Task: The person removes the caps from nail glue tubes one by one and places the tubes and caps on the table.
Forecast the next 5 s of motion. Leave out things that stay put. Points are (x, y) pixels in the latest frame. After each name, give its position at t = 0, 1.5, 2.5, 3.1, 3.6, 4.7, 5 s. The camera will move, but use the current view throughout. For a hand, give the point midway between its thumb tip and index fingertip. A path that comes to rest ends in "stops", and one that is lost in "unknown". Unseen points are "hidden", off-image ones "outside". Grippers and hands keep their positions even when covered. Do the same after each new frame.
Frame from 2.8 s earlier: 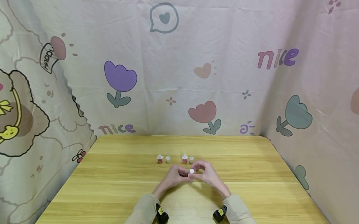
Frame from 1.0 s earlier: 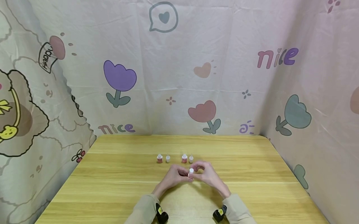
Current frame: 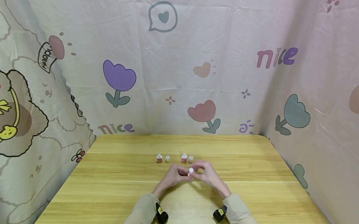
white glue cap with brush: (191, 170) (192, 169) (194, 167) (195, 165) (198, 163) stops
right hand: (186, 174) (188, 173) (189, 170) (192, 167) (195, 163) stops

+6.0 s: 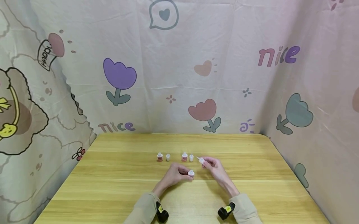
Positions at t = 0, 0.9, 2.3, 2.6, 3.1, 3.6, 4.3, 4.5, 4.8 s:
small nail glue bottle with pink label: (191, 174) (191, 174) (202, 167) (205, 165) (208, 161) stops
white glue cap with brush: (202, 161) (203, 163) (213, 162) (215, 161) stops
left hand: (190, 179) (190, 179) (201, 171) (204, 168) (207, 163) stops
right hand: (198, 163) (199, 165) (209, 165) (212, 164) (213, 163) stops

